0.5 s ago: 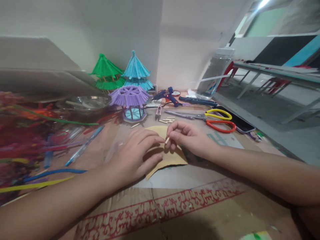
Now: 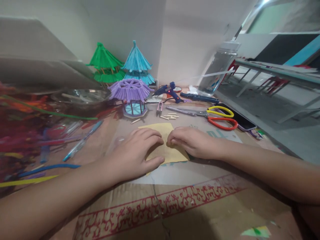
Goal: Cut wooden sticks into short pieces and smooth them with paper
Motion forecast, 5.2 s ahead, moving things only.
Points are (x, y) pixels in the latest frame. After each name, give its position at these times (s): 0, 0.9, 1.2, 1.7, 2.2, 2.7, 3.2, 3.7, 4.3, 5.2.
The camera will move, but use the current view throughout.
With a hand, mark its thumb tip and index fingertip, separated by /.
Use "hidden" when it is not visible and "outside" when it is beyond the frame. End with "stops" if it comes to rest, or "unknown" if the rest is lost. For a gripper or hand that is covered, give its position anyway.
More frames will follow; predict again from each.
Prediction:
short wooden stick: hidden hidden hidden hidden hidden hidden hidden (175, 133) (170, 136) (172, 139)
right hand: (171, 142)/(168, 147) (170, 142)/(166, 144) (170, 141)/(166, 144) (169, 141)/(166, 144) (166, 141)/(164, 145) (164, 142)/(163, 143) (164, 138)/(163, 137) (176, 127)/(173, 132) (173, 137)/(172, 136) (172, 138)/(170, 139)

